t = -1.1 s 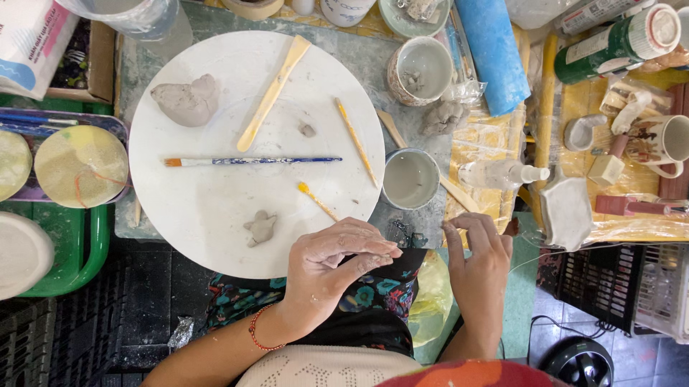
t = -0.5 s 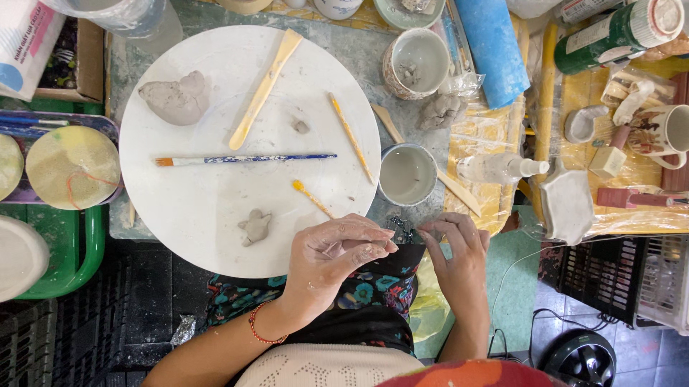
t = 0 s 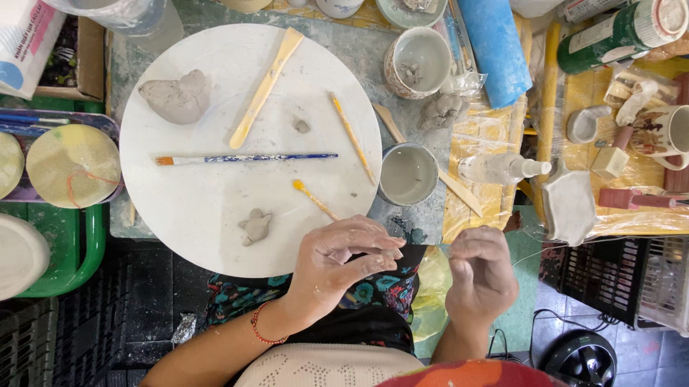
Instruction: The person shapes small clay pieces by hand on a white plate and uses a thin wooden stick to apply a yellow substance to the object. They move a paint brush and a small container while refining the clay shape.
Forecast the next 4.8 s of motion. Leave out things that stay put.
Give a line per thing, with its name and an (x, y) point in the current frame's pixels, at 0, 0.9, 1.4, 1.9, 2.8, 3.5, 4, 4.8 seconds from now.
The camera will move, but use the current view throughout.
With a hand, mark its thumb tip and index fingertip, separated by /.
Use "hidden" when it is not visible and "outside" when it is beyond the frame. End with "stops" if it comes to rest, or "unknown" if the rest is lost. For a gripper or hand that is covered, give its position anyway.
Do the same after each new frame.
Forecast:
thin wooden stick with yellow tip: (319, 203) (319, 203) (319, 203) (319, 203) (319, 203) (319, 203) (319, 203) (317, 219)
tiny clay piece: (395, 256) (393, 264) (378, 258) (368, 261) (390, 260) (403, 271) (408, 281) (422, 259)
left hand: (387, 263)/(396, 248) (380, 270)/(386, 259) (365, 266)/(373, 255) (362, 264)/(362, 251) (379, 276)/(391, 267) (400, 282)/(393, 279) (411, 296)/(398, 285) (411, 269)/(420, 265)
right hand: (450, 248)/(457, 248) (424, 229)/(429, 224) (309, 134)/(303, 125) (352, 184)/(352, 173) (389, 271)/(397, 253) (416, 290)/(413, 263) (411, 302)/(415, 274) (415, 270)/(432, 257)

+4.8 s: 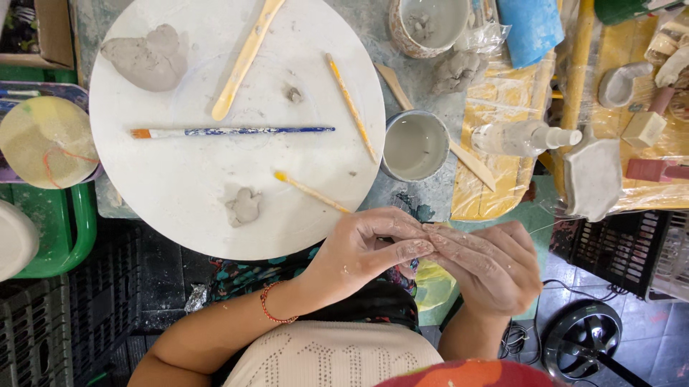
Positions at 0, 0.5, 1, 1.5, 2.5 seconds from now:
tiny clay piece: (432, 240) (436, 266) (450, 252) (441, 241) hidden
left hand: (419, 250)/(429, 246) (431, 277)/(433, 274) (435, 256)/(458, 249) (430, 249)/(443, 259) (428, 260)/(446, 261)
right hand: (424, 251)/(443, 237) (422, 287)/(447, 261) (461, 253)/(471, 242) (429, 253)/(454, 233) (438, 266)/(453, 248)

